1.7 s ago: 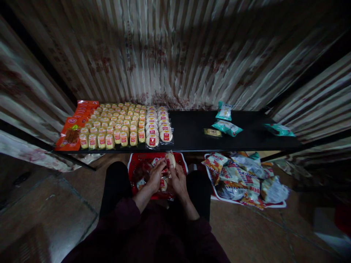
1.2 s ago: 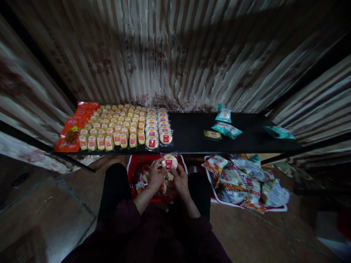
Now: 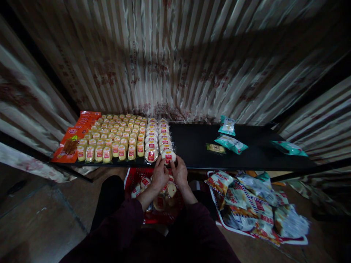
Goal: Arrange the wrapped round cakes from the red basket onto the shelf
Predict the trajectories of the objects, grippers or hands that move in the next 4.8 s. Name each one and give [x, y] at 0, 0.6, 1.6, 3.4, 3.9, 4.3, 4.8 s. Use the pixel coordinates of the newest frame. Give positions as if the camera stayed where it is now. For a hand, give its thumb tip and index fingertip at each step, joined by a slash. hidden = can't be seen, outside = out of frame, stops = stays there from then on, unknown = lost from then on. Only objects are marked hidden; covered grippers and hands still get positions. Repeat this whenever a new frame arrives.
right hand: [172, 160]/[174, 156] [172, 161]/[176, 154] [169, 160]/[173, 152] [162, 202]/[160, 201] unknown

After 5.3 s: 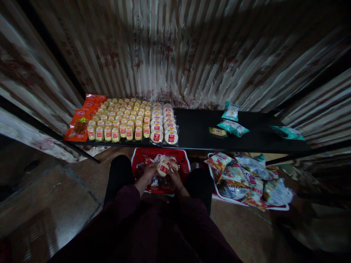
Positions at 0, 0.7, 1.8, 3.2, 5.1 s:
wrapped round white cake with red label: [162, 169] [161, 168] [165, 166] [160, 159] [185, 141]
left hand: [159, 167]/[157, 165] [159, 161]/[156, 160] [161, 163]/[160, 161] [159, 158]/[160, 156] [176, 144]/[180, 136]
right hand: [166, 168]/[166, 166] [166, 168]/[167, 165] [167, 168]/[167, 164] [166, 165]/[165, 156] unknown

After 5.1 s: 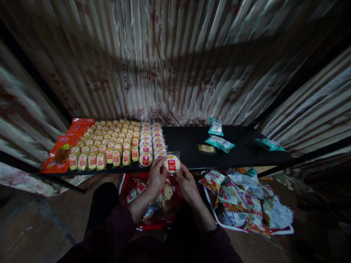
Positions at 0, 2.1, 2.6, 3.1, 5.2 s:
wrapped round white cake with red label: [172, 164] [168, 127] stops
left hand: [164, 168]/[167, 158] [173, 132]/[174, 130] [173, 132]/[175, 132] [176, 134]/[179, 133] [149, 199]/[151, 196]

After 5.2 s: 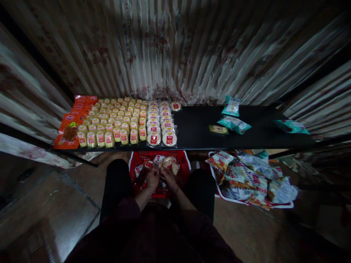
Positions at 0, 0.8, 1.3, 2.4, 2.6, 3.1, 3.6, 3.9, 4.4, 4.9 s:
wrapped round white cake with red label: hidden [168, 166] [166, 164] [170, 157] [171, 156] [166, 156] [163, 159] [164, 159] [174, 158] [181, 150]
left hand: [157, 175]/[159, 173] [160, 168]/[160, 164] [163, 168]/[164, 166] [162, 159]/[161, 154] [164, 161]/[166, 156] [168, 162]/[167, 158] [162, 163]/[162, 158] [164, 163]/[164, 158] [169, 162]/[170, 156] [178, 153]/[175, 145]

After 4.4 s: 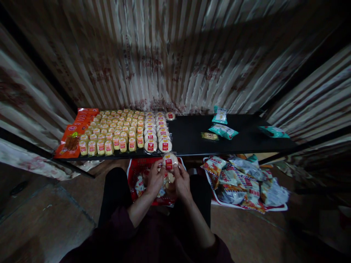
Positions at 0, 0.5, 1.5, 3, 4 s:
wrapped round white cake with red label: [169, 162] [176, 155] [180, 123] [173, 118] [174, 120]
left hand: [165, 166]/[165, 161] [173, 157]/[169, 150] [180, 128]/[182, 123] [178, 122]/[179, 123] [181, 125]/[183, 126]
right hand: [175, 165]/[171, 160] [182, 156]/[179, 153] [183, 124]/[183, 123] [178, 121]/[178, 119] [180, 125]/[181, 120]

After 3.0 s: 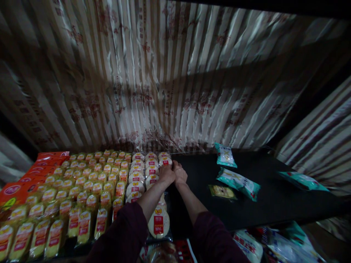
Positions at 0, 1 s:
left hand: [172, 172]/[174, 171] [177, 180]/[181, 180]
right hand: [172, 167]/[172, 163] [176, 174]/[177, 165]

